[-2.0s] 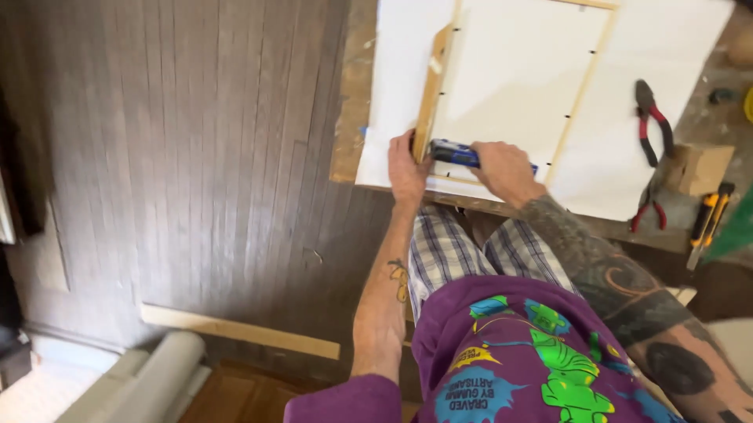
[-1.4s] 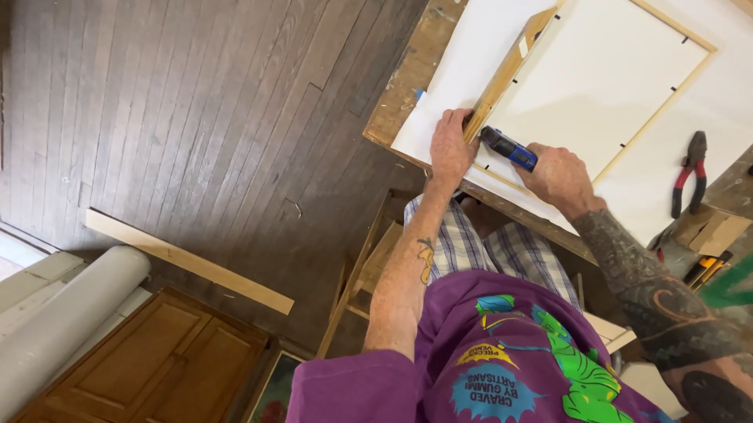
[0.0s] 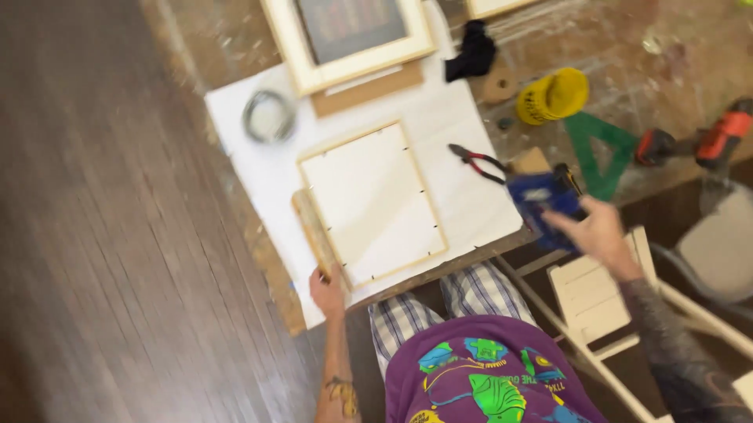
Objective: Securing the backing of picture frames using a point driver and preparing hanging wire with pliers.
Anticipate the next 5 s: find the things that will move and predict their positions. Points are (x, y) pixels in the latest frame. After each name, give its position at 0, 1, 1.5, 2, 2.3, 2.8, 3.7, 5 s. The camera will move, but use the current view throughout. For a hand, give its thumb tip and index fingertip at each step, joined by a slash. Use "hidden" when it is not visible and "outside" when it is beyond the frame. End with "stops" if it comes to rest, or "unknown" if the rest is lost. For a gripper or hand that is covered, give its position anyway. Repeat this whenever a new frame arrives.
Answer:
blue point driver: (547, 209) (607, 70) (618, 62) stops
long wooden brace block: (318, 239) (603, 85) (636, 44) (575, 70) (580, 72) stops
wooden picture frame with white backing: (372, 204) (372, 204) (372, 204) (372, 204) (372, 204) (381, 210) (398, 138) outside
left hand: (335, 265)/(325, 267) (681, 106)/(621, 96) (699, 69)/(655, 52) (533, 204)/(502, 199) (419, 250)/(395, 252) (339, 226)/(318, 226) (362, 172)/(327, 162) outside
right hand: (545, 217)/(557, 210) (616, 60)/(629, 64) (636, 67)/(641, 59) (574, 75)/(590, 68) (608, 54)/(607, 56) (419, 192)/(434, 179) (445, 145)/(462, 126) outside

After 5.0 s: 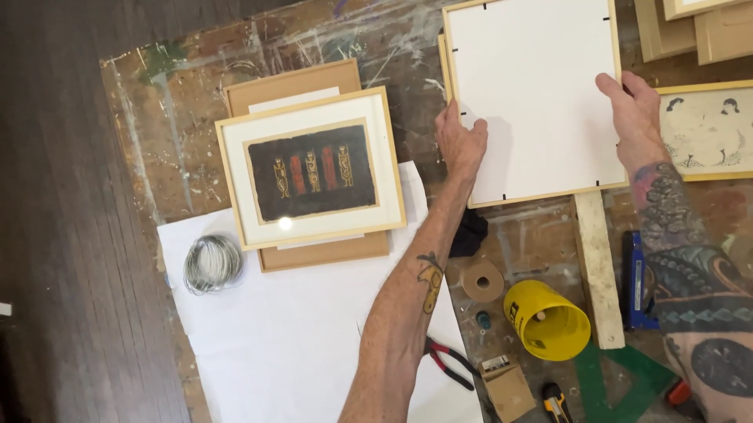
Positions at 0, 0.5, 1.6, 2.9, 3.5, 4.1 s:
wooden picture frame with white backing: (535, 99) (530, 96) (510, 114) stops
wooden frame with dark artwork and brown-taped back: (312, 169) (312, 169) (326, 168) outside outside outside
left hand: (478, 122)/(451, 103) (474, 116)/(446, 96) (248, 185)/(250, 179) outside outside outside
right hand: (600, 77)/(625, 76) (596, 78)/(618, 69) (387, 164)/(389, 152) outside outside outside

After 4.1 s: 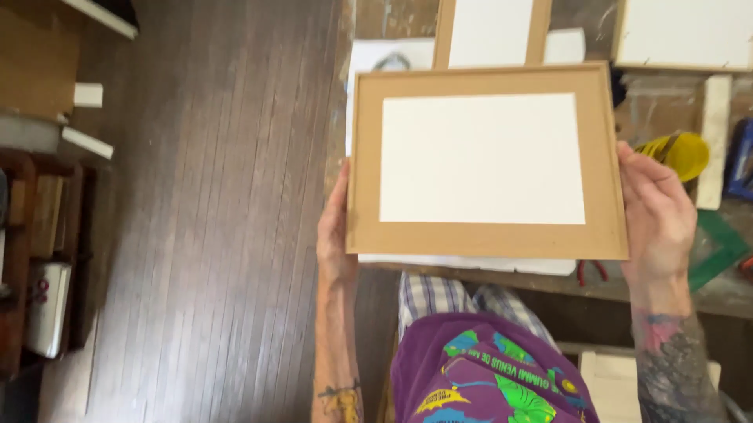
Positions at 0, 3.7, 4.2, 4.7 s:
wooden frame with dark artwork and brown-taped back: (482, 161) (458, 208) stops
coil of silver hanging wire: (389, 78) (389, 78) (389, 78) (396, 93)

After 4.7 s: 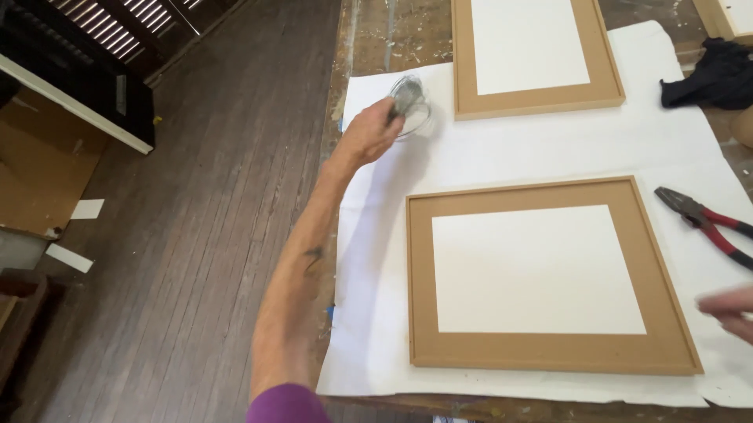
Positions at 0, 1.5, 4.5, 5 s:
coil of silver hanging wire: (408, 106) (550, 281) (586, 330) (439, 316)
left hand: (400, 118)/(388, 123) (557, 257)/(571, 240) (628, 321)/(619, 324) (456, 380)/(431, 342)
right hand: (721, 313)/(696, 301) (593, 253)/(568, 252) (663, 319)/(619, 318) (697, 376)/(662, 373)

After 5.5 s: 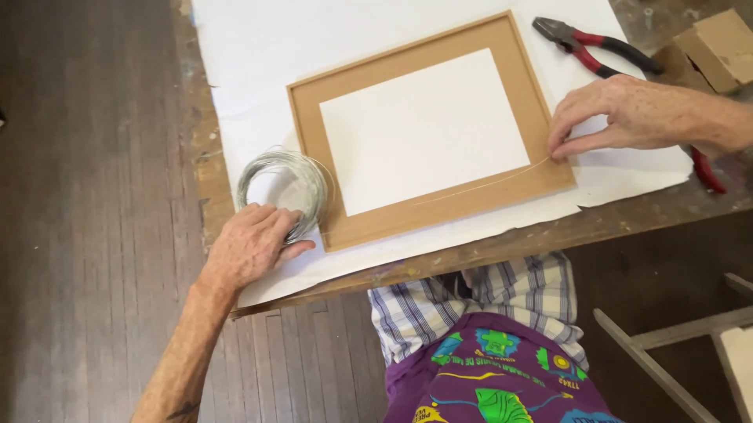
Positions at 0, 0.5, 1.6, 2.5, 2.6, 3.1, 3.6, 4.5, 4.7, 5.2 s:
coil of silver hanging wire: (284, 194) (274, 186) (269, 177) (269, 177) (269, 177) (273, 162) (276, 168) (259, 174) (255, 212) (310, 208)
left hand: (314, 244)/(291, 225) (294, 227)/(269, 231) (273, 227)/(271, 232) (297, 223)/(298, 229) (296, 222)/(298, 228) (272, 219)/(269, 184) (276, 220)/(271, 204) (249, 220)/(240, 225) (216, 237)/(238, 229) (249, 203)/(291, 198)
right hand: (565, 161)/(551, 159) (575, 151)/(562, 145) (578, 140)/(566, 142) (576, 149)/(576, 148) (574, 153)/(578, 146) unknown

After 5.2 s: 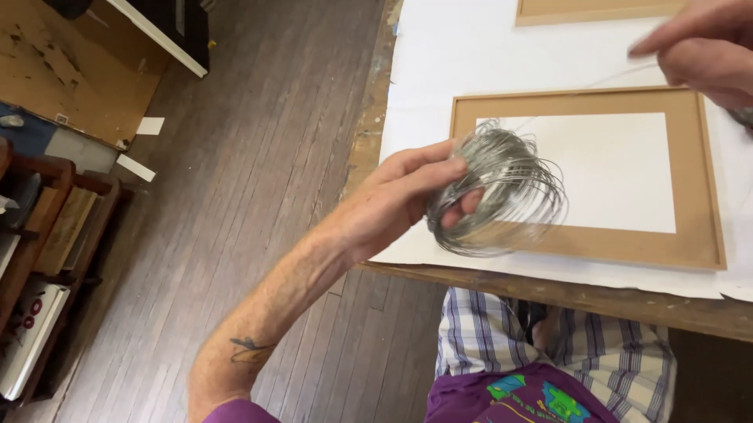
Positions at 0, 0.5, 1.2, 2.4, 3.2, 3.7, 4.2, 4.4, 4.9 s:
coil of silver hanging wire: (497, 190) (530, 173) (546, 171) (404, 74) (408, 105) stops
left hand: (464, 170)/(484, 179) (500, 159)/(526, 155) (512, 151)/(539, 135) (319, 78)/(348, 111) (393, 123)/(399, 122) (473, 248)/(496, 209) (423, 245)/(434, 245) (389, 247)/(403, 232) (379, 220)/(381, 220)
right hand: (672, 63)/(630, 48) (606, 99)/(570, 77) (556, 138)/(527, 112) unknown

